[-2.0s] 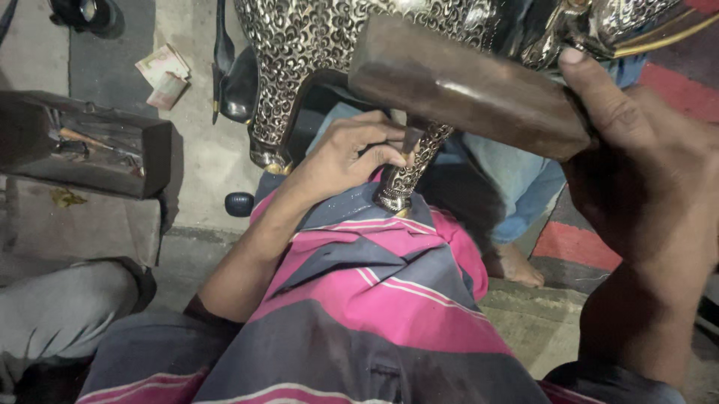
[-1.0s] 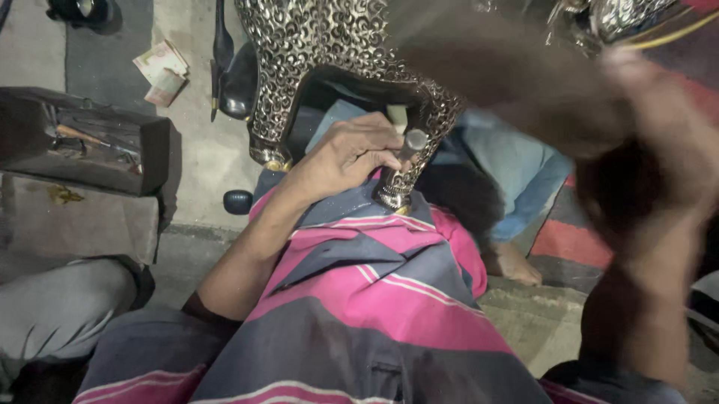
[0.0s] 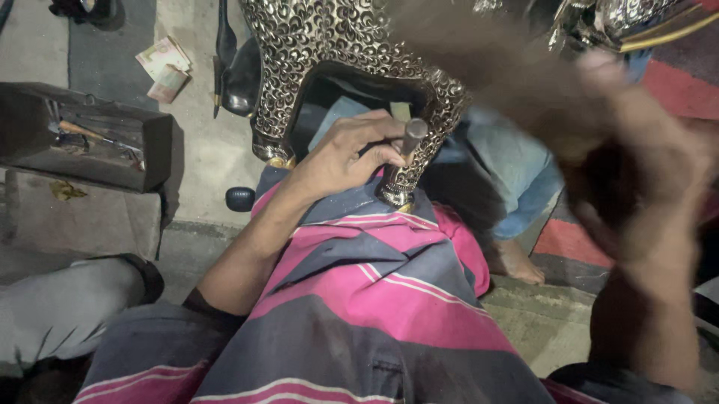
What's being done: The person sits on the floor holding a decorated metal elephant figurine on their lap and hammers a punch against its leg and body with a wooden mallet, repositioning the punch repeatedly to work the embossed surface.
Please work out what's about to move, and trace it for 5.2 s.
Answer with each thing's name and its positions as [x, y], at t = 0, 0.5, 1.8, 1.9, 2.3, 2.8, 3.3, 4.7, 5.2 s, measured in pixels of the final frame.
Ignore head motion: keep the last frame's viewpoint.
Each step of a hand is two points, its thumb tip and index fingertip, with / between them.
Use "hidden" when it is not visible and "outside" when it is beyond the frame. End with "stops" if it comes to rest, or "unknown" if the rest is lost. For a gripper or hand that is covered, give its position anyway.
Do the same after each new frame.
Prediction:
wooden block mallet: [511, 70] [466, 115] [662, 117] [549, 93] [496, 108] [562, 85] [465, 136] [576, 93] [456, 136]
left hand: [401, 156]/[409, 134] [397, 161]/[403, 145] [399, 157]/[408, 130] [400, 158]/[410, 130] [399, 158]/[408, 134] [395, 161]/[401, 141] [392, 162]/[398, 144] [392, 164]/[395, 155] [394, 166]/[393, 151]
right hand: [585, 156]/[570, 106] [574, 150]/[560, 88] [579, 171]/[620, 152] [573, 166]/[613, 151] [563, 162]/[574, 95] [547, 153]/[578, 130] [543, 151]/[556, 142] [545, 151]/[582, 123] [546, 167]/[533, 111]

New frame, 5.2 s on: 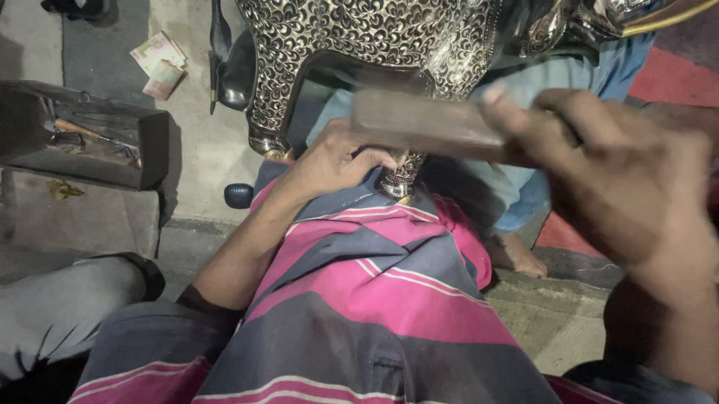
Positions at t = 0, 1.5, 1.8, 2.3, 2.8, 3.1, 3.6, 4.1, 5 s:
wooden block mallet: [455, 127] [456, 105] [449, 155] [447, 131] [450, 140] [442, 145] [461, 130] [451, 148] [647, 121]
steel punch: hidden [394, 153] hidden hidden hidden hidden hidden hidden [423, 155]
left hand: [393, 159]/[392, 144] [388, 161]/[391, 154] [377, 158]/[386, 154] [384, 167]/[386, 158] [382, 162]/[385, 155] [376, 157]/[385, 133] [383, 167]/[388, 159] [373, 164]/[385, 150] [408, 177]/[424, 142]
right hand: [547, 156]/[534, 99] [565, 158]/[542, 95] [549, 174]/[510, 126] [559, 159]/[497, 126] [544, 173]/[502, 118] [553, 176]/[487, 139] [556, 143]/[542, 113] [538, 158]/[504, 139] [595, 191]/[613, 152]

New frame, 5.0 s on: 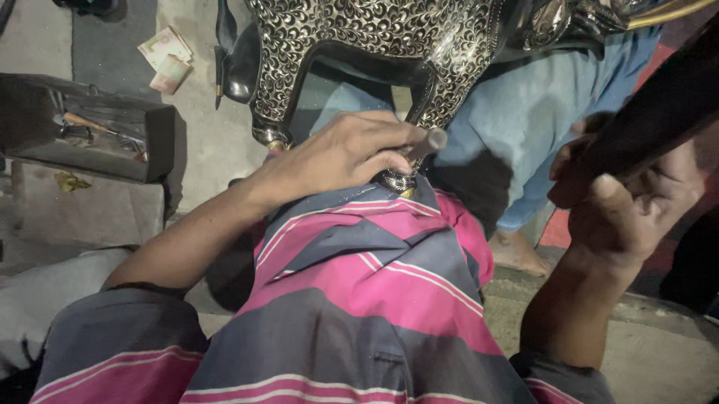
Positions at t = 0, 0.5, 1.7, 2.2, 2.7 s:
wooden block mallet: [652, 112] [518, 150] [519, 119] [513, 135] [531, 108]
steel punch: [426, 147] [418, 150] [408, 143] [409, 140] [413, 140]
left hand: [410, 169]/[426, 135] [406, 168]/[417, 140] [403, 160]/[410, 143] [401, 157]/[408, 143] [403, 157]/[404, 141]
right hand: [599, 183]/[617, 145] [581, 171]/[598, 128] [586, 157]/[571, 116] [592, 163]/[569, 109] [578, 161]/[590, 104]

